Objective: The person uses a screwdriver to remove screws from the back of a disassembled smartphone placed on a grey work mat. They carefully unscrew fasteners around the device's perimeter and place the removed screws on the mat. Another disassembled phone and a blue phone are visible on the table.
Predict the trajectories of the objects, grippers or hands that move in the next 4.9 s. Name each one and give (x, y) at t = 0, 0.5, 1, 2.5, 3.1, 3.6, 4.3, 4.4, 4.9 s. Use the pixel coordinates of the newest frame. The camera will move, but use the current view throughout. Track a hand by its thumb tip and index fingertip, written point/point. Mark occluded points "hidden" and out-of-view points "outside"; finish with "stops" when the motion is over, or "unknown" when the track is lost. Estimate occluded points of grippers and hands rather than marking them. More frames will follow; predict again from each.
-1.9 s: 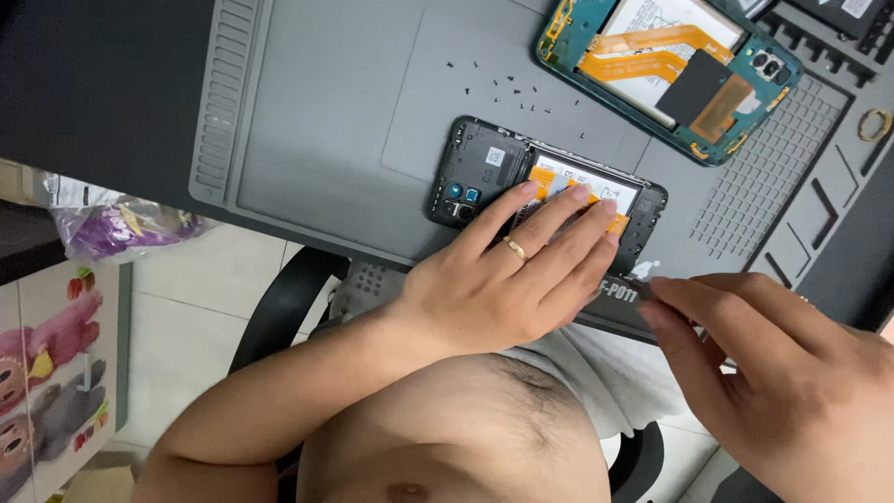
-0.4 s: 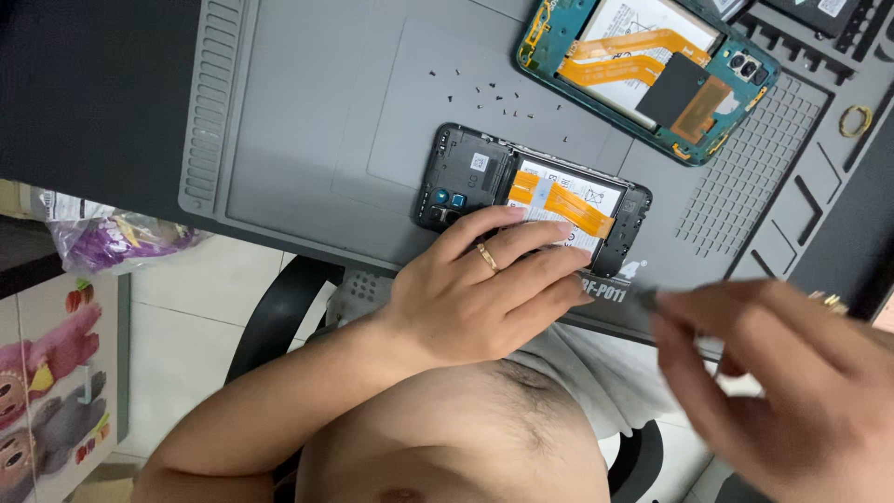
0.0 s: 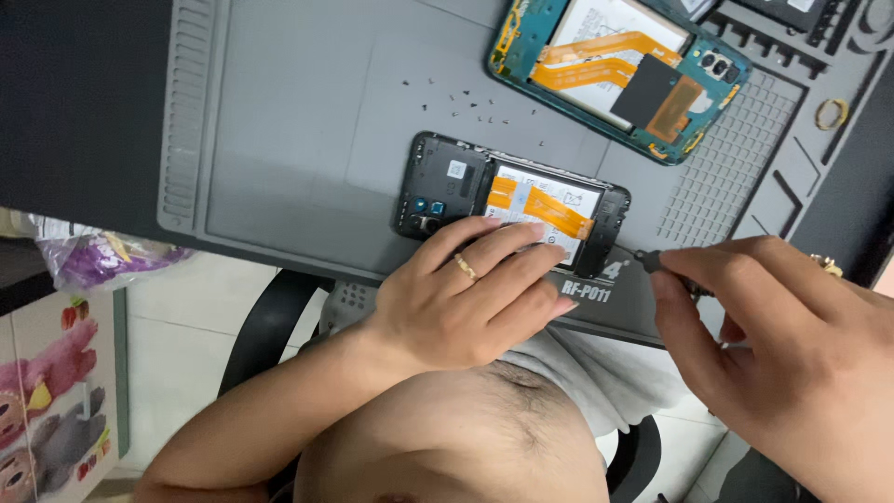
grey precision screwdriver: (673, 272) (659, 313) (634, 298) (615, 295) (670, 298) (729, 310) (729, 314) (713, 326) (662, 324)
left hand: (576, 303)/(541, 286) (543, 275)/(516, 280) (547, 270)/(532, 276) (541, 279)/(530, 286) (546, 281)/(536, 283) (514, 146)/(487, 112) (454, 145)/(472, 99) (460, 208)/(476, 221) (612, 287)/(625, 244)
right hand: (668, 263)/(668, 267) (655, 297)/(657, 299) (642, 303)/(645, 302) (626, 294)/(628, 278) (650, 301)/(638, 276) (719, 300)/(732, 292) (716, 306)/(735, 291) (705, 324)/(719, 313) (655, 324)/(668, 318)

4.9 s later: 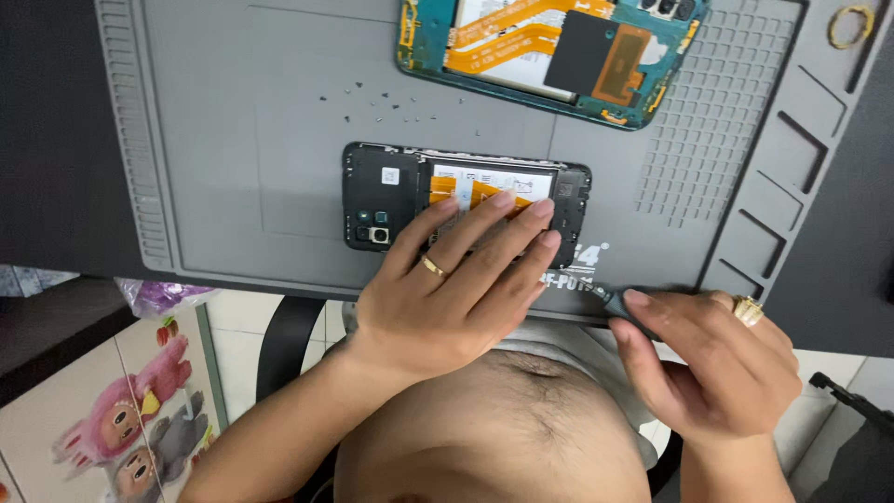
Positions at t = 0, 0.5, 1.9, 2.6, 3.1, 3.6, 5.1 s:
grey precision screwdriver: (631, 313) (620, 345) (653, 336) (673, 282) (681, 258) (730, 256) outside
left hand: (545, 284)/(555, 236) (544, 268)/(551, 243) (552, 299)/(550, 233) (550, 298)/(549, 232) (548, 278)/(544, 256) (605, 310)/(579, 288) (581, 315)/(576, 280)
right hand: (623, 314)/(638, 306) (597, 318)/(604, 327) (623, 324)/(635, 304) (638, 274)/(632, 260) (664, 251)/(645, 249) (712, 253)/(679, 238) outside

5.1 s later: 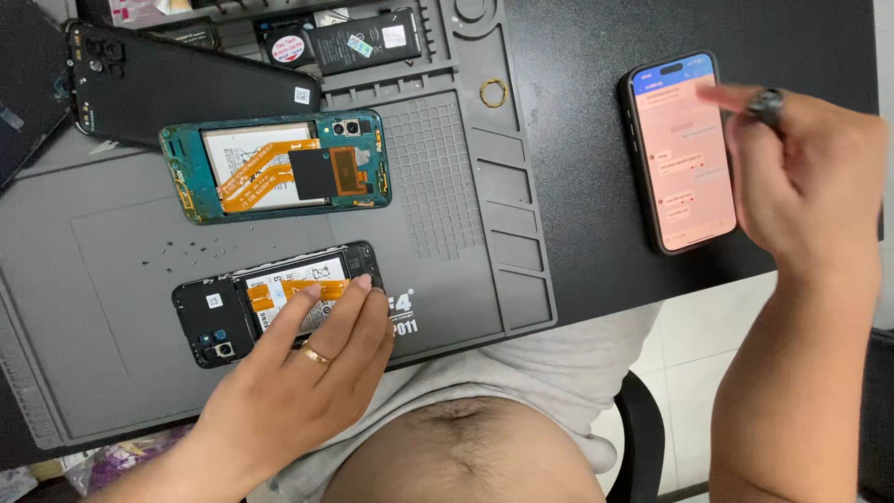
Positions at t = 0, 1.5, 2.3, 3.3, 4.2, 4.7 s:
grey precision screwdriver: (761, 109) (840, 194) hidden (693, 195) (451, 349) (435, 351)
left hand: (384, 345)/(379, 318) (379, 324)/(379, 313) (223, 352)/(194, 321) (255, 345)/(243, 319) (345, 310)/(334, 280) (338, 312)/(334, 280)
right hand: (758, 116)/(704, 93) (829, 184)/(807, 228) (849, 185)/(840, 214) (696, 195)/(657, 152) (444, 373)/(441, 318) (426, 371)/(430, 324)

